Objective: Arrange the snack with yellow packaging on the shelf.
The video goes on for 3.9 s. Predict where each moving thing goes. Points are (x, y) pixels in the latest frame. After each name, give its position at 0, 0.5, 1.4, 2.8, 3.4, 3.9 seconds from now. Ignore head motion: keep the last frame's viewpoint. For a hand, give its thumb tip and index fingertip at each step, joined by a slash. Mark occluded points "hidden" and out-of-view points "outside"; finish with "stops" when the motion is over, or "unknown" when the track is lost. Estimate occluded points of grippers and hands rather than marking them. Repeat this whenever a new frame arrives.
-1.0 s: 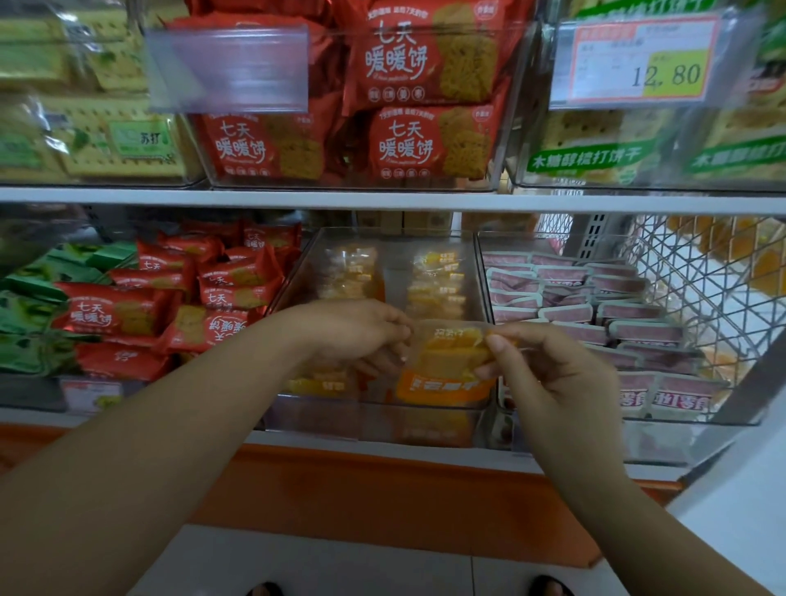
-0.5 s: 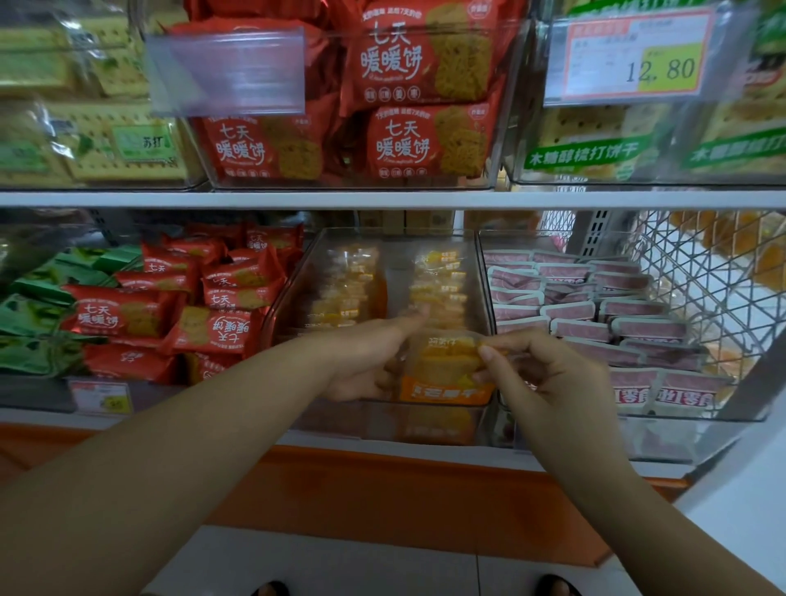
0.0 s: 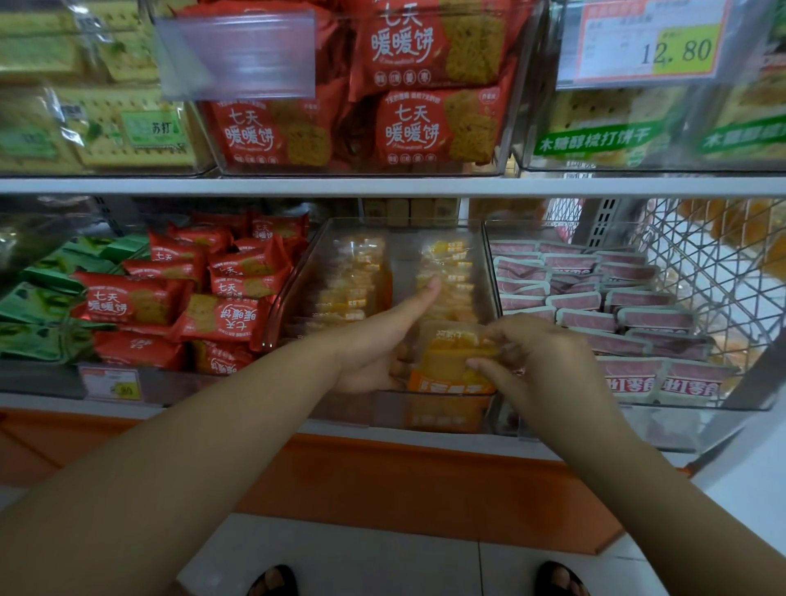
yellow snack packet: (452, 361) (442, 389) (449, 398) (449, 398) (449, 398) hidden
left hand: (450, 286)/(451, 301) (464, 302)/(451, 299) (442, 314)/(411, 288) (481, 306)/(424, 274) (456, 281)/(426, 269) (349, 371)/(354, 331)
right hand: (467, 367)/(472, 345) (466, 397)/(460, 373) (509, 305)/(503, 277) (486, 312)/(489, 275) (486, 314)/(493, 277) (396, 374)/(407, 355)

